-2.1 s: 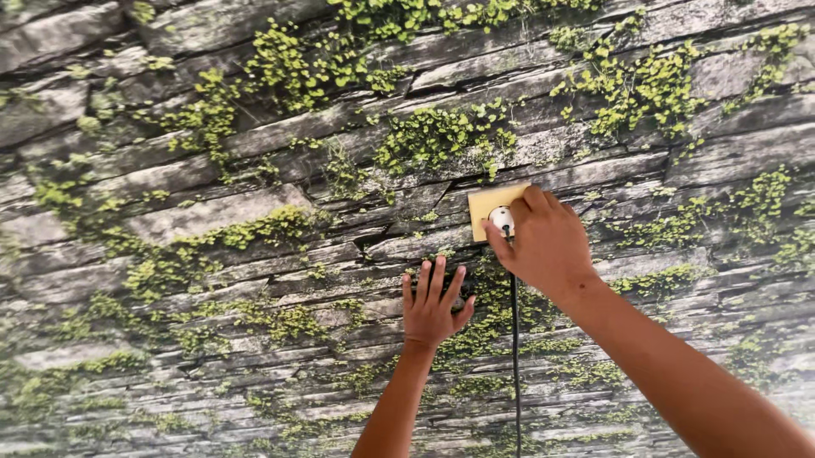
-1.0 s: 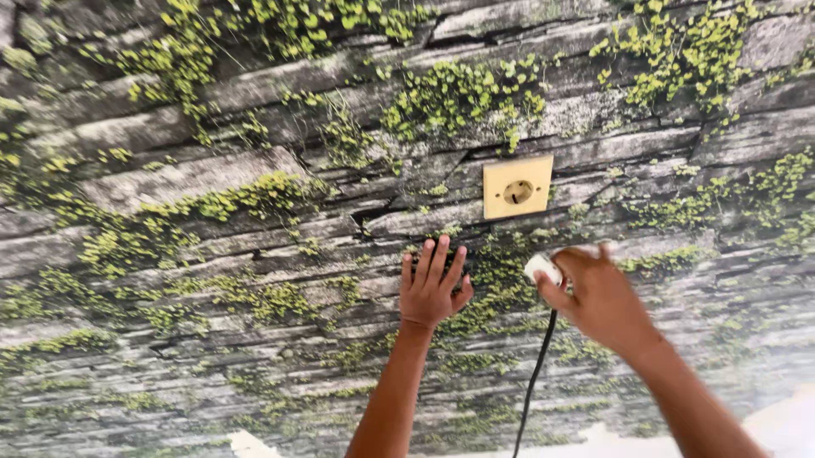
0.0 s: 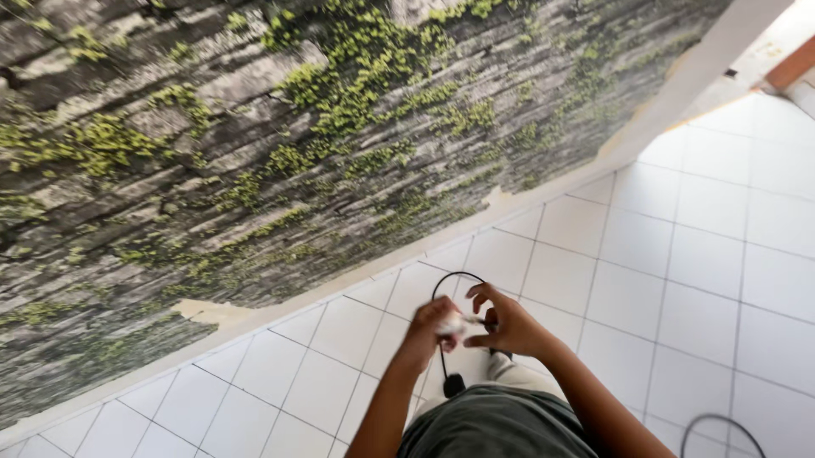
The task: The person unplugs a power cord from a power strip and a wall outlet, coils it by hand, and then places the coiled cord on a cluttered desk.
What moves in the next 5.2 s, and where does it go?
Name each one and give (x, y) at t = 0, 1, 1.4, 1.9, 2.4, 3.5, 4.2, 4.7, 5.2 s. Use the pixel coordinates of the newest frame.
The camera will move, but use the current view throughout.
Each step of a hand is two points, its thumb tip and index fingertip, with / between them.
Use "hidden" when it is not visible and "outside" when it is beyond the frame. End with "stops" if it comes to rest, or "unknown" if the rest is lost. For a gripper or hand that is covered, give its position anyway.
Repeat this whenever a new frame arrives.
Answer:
black extension cord with white plug and power strip: (456, 305) (589, 347) (590, 449) outside outside outside (387, 457) outside outside
left hand: (453, 305)/(457, 316) (507, 388)/(524, 404) (482, 390)/(503, 410) (530, 445)/(541, 439) outside outside (388, 456)/(390, 443) outside outside
right hand: (467, 343)/(471, 291) (647, 412)/(636, 397) outside outside outside outside outside outside outside

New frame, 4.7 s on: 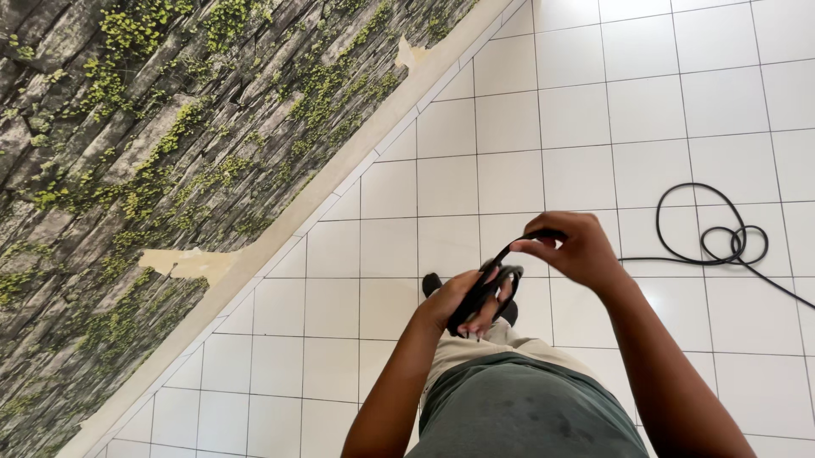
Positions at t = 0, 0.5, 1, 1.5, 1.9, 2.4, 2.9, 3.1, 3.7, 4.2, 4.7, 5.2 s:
black extension cord with white plug and power strip: (486, 290) (469, 286) (414, 236) (510, 288) (407, 234) (493, 237) (447, 235) (389, 197) (528, 259) (426, 153) (464, 274) (496, 173)
left hand: (490, 265)/(500, 299) (456, 274)/(460, 285) (454, 236)/(453, 243) (513, 291)/(509, 300) (396, 225)/(391, 239) (506, 238)/(497, 256) (399, 215)/(410, 240) (379, 178)/(391, 199) (526, 227)/(519, 266) (405, 101)/(411, 127) (496, 264)/(462, 283) (500, 135)/(500, 146)
right hand: (514, 248)/(527, 241) (515, 233)/(519, 252) (491, 314)/(490, 314) (532, 249)/(542, 255) (532, 265)/(527, 274) (482, 278)/(493, 264) (543, 213)/(558, 235) (528, 260)/(534, 273) (570, 212)/(585, 214) (496, 261)/(484, 253) (483, 278)/(510, 291) (515, 299)/(503, 311)

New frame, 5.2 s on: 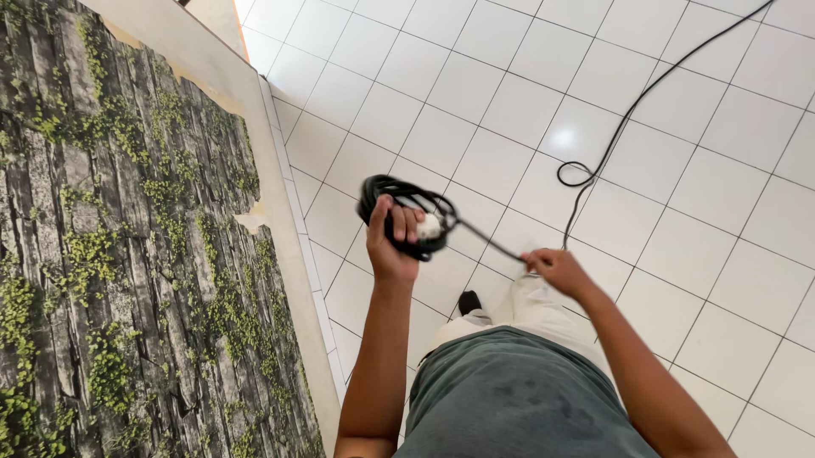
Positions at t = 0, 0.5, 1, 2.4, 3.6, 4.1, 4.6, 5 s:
black extension cord with white plug and power strip: (407, 216) (521, 224) (503, 117) outside outside outside outside outside
left hand: (380, 201)/(390, 207) (513, 192)/(527, 229) (496, 74)/(513, 81) outside outside outside outside outside
right hand: (523, 257)/(528, 272) (547, 211)/(571, 187) (596, 163)/(601, 187) outside outside outside outside outside

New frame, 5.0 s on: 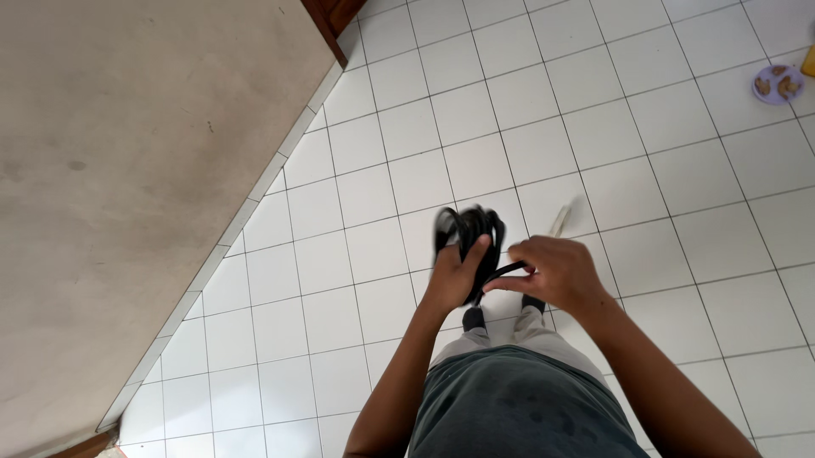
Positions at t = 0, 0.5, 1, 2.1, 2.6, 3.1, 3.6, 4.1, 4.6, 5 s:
black extension cord with white plug and power strip: (469, 244) (496, 270) (395, 233) (530, 179) (721, 203) outside outside outside outside outside
left hand: (492, 246)/(487, 268) (469, 278)/(474, 270) (443, 218)/(429, 231) (590, 179)/(564, 188) (720, 226)/(684, 228) outside outside outside outside outside
right hand: (490, 290)/(513, 264) (510, 201)/(528, 196) (486, 297)/(479, 293) (571, 273)/(572, 276) outside outside outside outside outside outside

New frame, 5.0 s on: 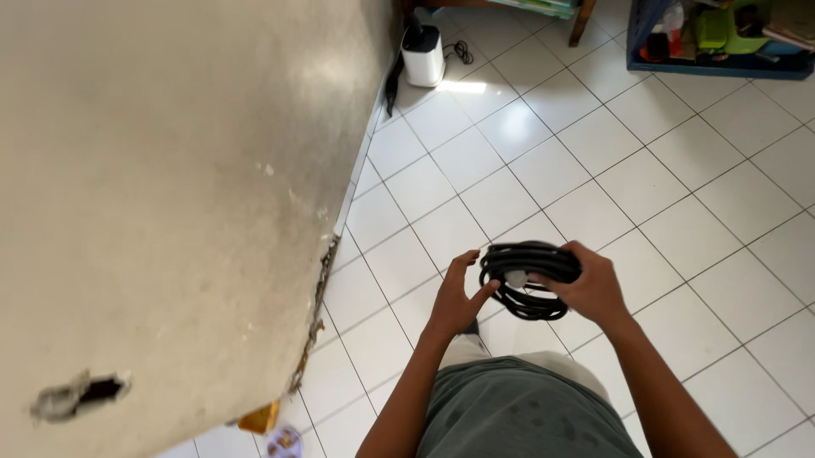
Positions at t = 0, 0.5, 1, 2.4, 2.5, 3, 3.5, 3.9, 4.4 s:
black extension cord with white plug and power strip: (528, 279) (561, 107) outside outside outside outside stops
left hand: (500, 285)/(479, 251) (485, 137)/(478, 131) (490, 28)/(486, 32) outside outside outside outside outside outside
right hand: (529, 281)/(552, 263) (565, 105)/(585, 110) outside outside outside outside outside outside outside

